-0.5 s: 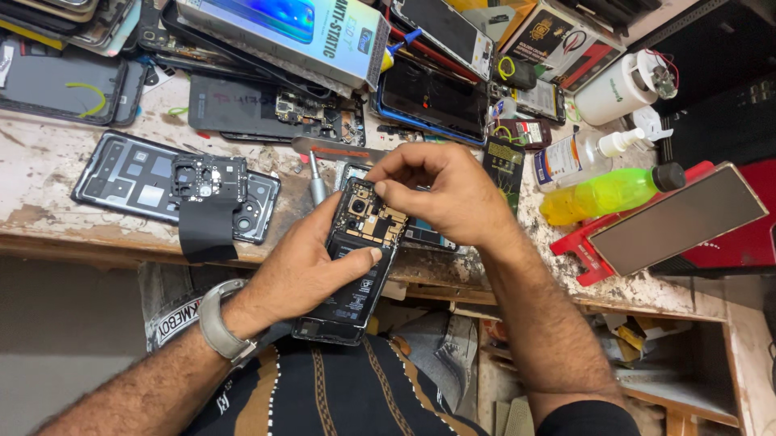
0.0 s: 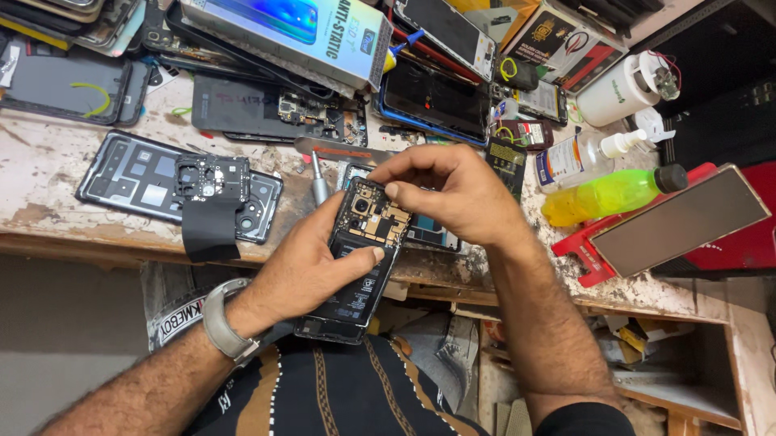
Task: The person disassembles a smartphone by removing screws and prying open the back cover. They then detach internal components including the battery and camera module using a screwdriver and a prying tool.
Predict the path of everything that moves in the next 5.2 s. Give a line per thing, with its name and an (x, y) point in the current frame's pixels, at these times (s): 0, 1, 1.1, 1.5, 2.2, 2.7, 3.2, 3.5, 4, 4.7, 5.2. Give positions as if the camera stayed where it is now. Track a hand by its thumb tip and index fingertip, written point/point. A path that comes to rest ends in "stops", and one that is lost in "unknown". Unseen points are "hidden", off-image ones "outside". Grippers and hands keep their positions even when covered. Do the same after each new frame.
left hand: (377, 253)/(380, 201) (378, 259)/(381, 213) (378, 260)/(381, 215) (380, 261)/(382, 218) (382, 263)/(384, 217) (380, 258)/(383, 208) (380, 255)/(382, 212) (379, 254)/(382, 212) (381, 254)/(382, 214) (381, 255)/(382, 217) (377, 253)/(379, 209)
right hand: (389, 190)/(377, 178) (387, 194)/(392, 186) (390, 193)/(396, 187) (395, 192)/(403, 192) (397, 192)/(401, 192) (494, 169)/(491, 180) (485, 174)/(493, 169) (496, 169)/(500, 154) (423, 212)/(428, 196) (426, 212)/(433, 201) (514, 179)/(518, 188)

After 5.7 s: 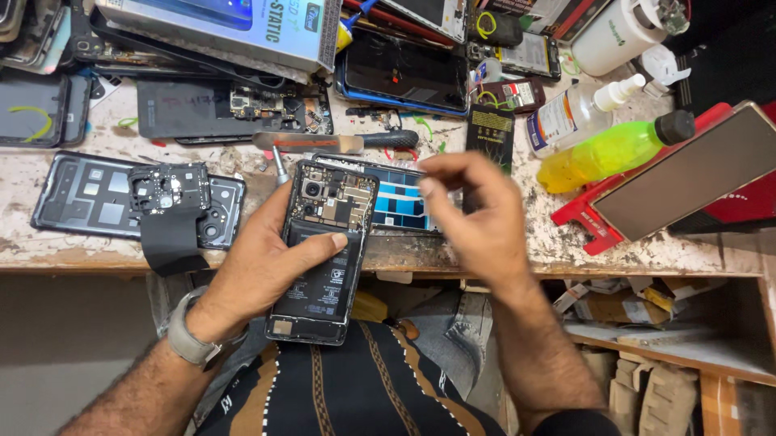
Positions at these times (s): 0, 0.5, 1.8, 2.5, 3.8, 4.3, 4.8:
opened black smartphone with exposed battery and circuit board: (323, 252) (332, 252) (304, 251) (293, 250) (248, 226) (254, 230) (260, 237)
left hand: (339, 240)/(338, 192) (348, 241)/(339, 194) (312, 233)/(309, 179) (297, 231)/(293, 184) (143, 223)/(306, 206) (146, 226)/(307, 209) (151, 226)/(309, 214)
right hand: (426, 184)/(427, 165) (374, 201)/(389, 200) (479, 119)/(488, 128) (425, 209)/(431, 205) (339, 289)/(332, 264) (339, 288)/(334, 267) (343, 279)/(337, 271)

